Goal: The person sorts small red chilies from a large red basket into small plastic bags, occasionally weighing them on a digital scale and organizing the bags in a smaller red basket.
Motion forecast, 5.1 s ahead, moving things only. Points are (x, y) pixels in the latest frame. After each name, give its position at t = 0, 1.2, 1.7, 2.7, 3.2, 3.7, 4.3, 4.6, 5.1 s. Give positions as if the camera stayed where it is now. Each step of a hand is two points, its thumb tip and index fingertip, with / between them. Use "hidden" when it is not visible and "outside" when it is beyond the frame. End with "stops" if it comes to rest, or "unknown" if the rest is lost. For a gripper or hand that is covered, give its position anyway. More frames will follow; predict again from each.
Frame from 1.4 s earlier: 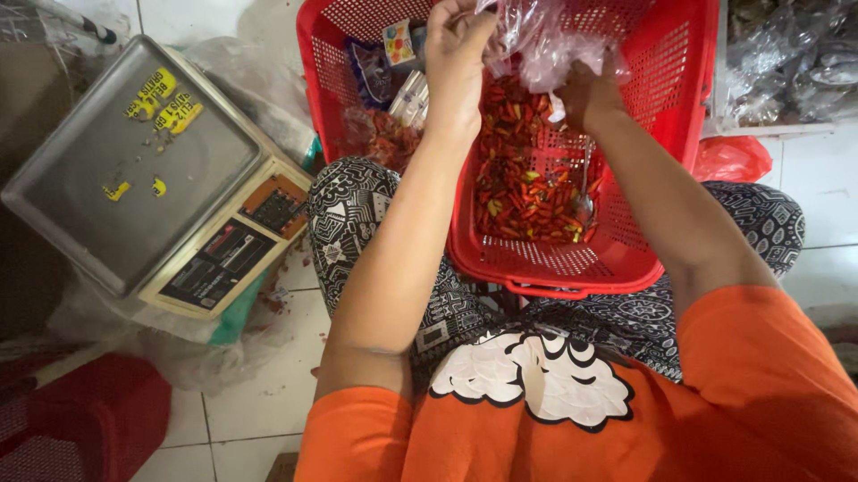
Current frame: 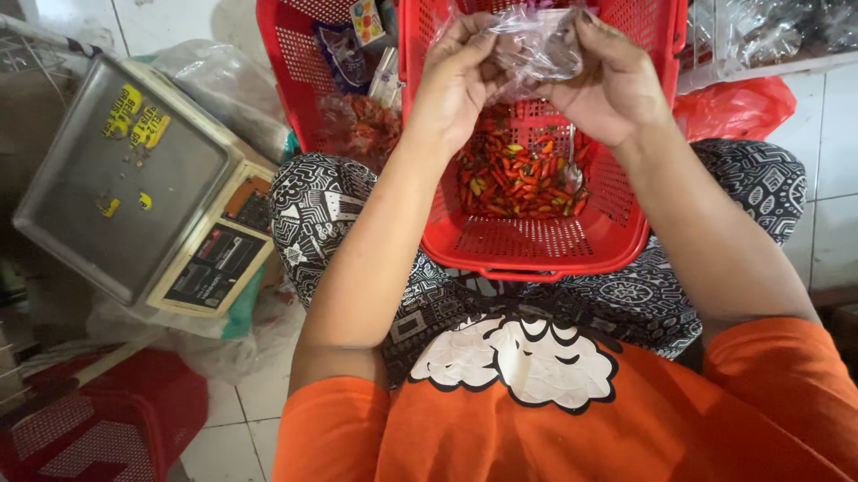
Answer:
small clear plastic bag: (536, 48) (454, 42) (475, 50) (481, 58) (494, 44) (513, 87) (521, 88) (524, 87) (528, 75)
handful of red chilies: hidden hidden hidden (491, 151) (494, 139) (538, 71) (546, 69) (549, 63) (532, 81)
left hand: (486, 39)/(492, 30) (456, 15)/(456, 6) (469, 16)/(468, 24) (469, 31)/(467, 33) (487, 20)/(479, 8) (514, 53)/(513, 46) (535, 79)/(523, 48) (523, 72)/(519, 55) (516, 64)/(514, 46)
right hand: (583, 25)/(560, 18) (521, 154)/(516, 140) (511, 178)/(508, 163) (490, 172)/(493, 157) (500, 153)/(486, 143) (541, 75)/(531, 50) (559, 91)/(541, 49) (553, 72)/(548, 35) (553, 71)/(548, 58)

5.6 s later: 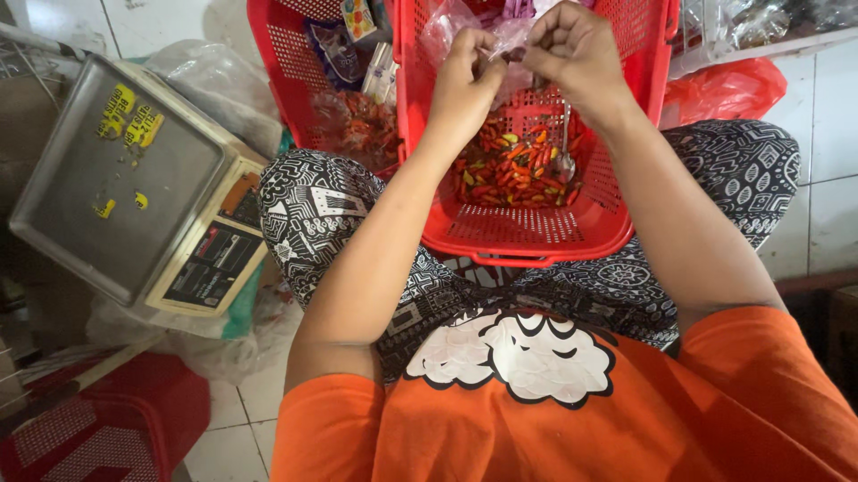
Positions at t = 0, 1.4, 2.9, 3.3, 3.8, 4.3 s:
small clear plastic bag: (512, 67) (470, 55) (475, 47) (482, 37) (494, 79) (503, 84)
handful of red and orange chilies: hidden hidden (471, 170) (524, 85) (528, 68) (523, 78)
left hand: (501, 60)/(494, 40) (469, 36)/(459, 11) (479, 33)/(471, 13) (482, 22)/(475, 6) (481, 45)/(486, 33) (492, 53)/(489, 38)
right hand: (524, 52)/(535, 37) (508, 168)/(502, 158) (480, 172)/(475, 158) (543, 67)/(519, 51) (544, 44)/(528, 39) (534, 59)/(512, 56)

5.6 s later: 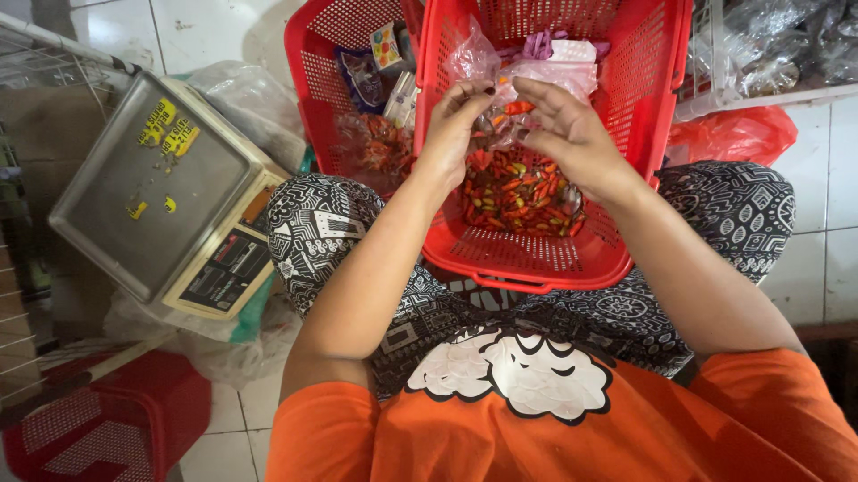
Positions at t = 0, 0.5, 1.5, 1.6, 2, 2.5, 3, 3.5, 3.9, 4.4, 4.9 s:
small clear plastic bag: (501, 120) (503, 118) (465, 110) (462, 105) (458, 99) (467, 87) (468, 85) (467, 92) (470, 92) (472, 101) (479, 100)
handful of red and orange chilies: (508, 118) (498, 125) (458, 142) (456, 136) hidden hidden hidden hidden hidden hidden hidden
left hand: (485, 98)/(490, 90) (490, 97)/(492, 82) (459, 69)/(449, 66) (461, 67)/(451, 60) (465, 65)/(455, 46) (475, 60)/(466, 55) (476, 58)/(472, 50) (475, 61)/(465, 62) (480, 60)/(472, 57) (476, 67)/(471, 47) (485, 69)/(481, 54)
right hand: (526, 136)/(516, 77) (531, 118)/(527, 84) (486, 176)/(479, 158) (493, 198)/(488, 188) (499, 214)/(504, 204) (474, 202)/(473, 191) (480, 160)/(471, 147) (479, 190)/(479, 178) (469, 207)/(462, 193) (464, 216)/(465, 201) (491, 165)/(494, 157)

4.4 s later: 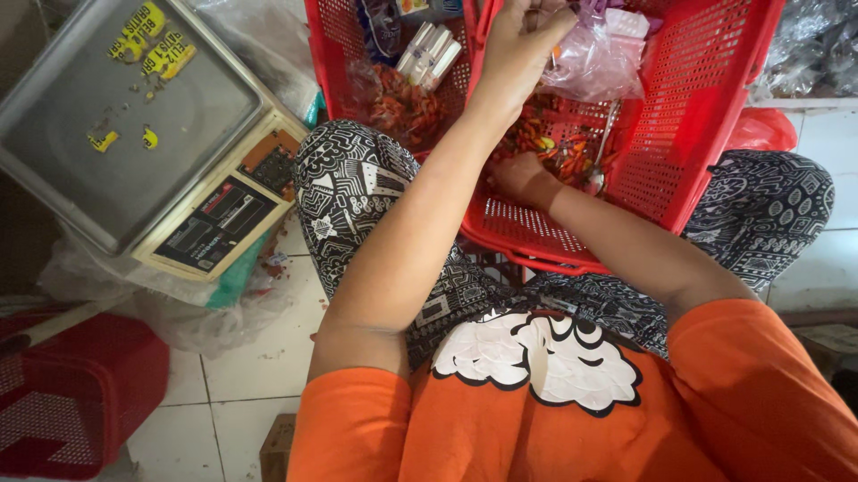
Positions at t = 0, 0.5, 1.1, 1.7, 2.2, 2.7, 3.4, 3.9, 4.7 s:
small clear plastic bag: (552, 56) (559, 58) (559, 54) (560, 64) (561, 94) (556, 99) (550, 93) (562, 86) (568, 77)
handful of red and yellow chilies: hidden hidden (546, 139) (580, 109) (591, 81) (596, 76) (599, 66) (571, 80) hidden
left hand: (570, 18)/outside (578, 22)/(573, 6) (579, 16)/outside (577, 31)/(570, 27) (577, 60)/(571, 56) (563, 63)/(567, 60) (558, 55)/(561, 54) stops
right hand: (489, 188)/(491, 173) (524, 139)/(524, 132) (548, 152)/(560, 139) (582, 119)/(567, 116) (586, 82)/(581, 75) (610, 88)/(594, 65) (623, 77)/(605, 48) (613, 80)/(599, 52) (603, 61)/(607, 49)

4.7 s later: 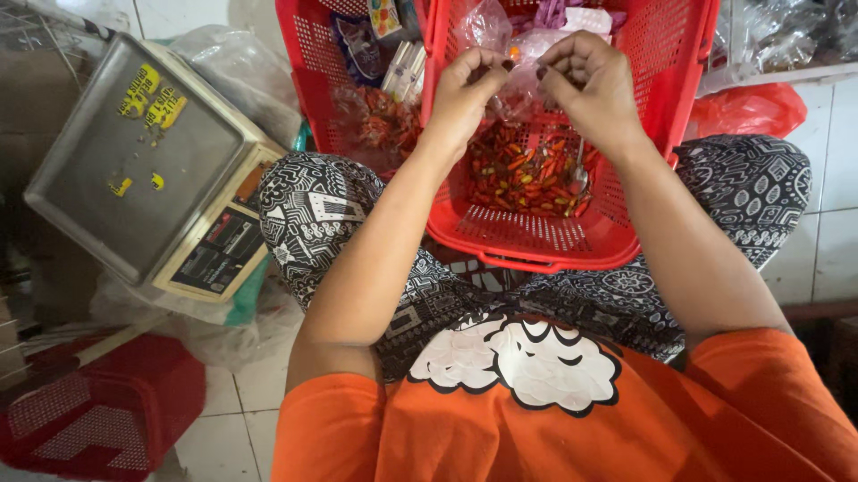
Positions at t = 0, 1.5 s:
right hand: (546, 73)/(549, 61) (517, 150)/(519, 132)

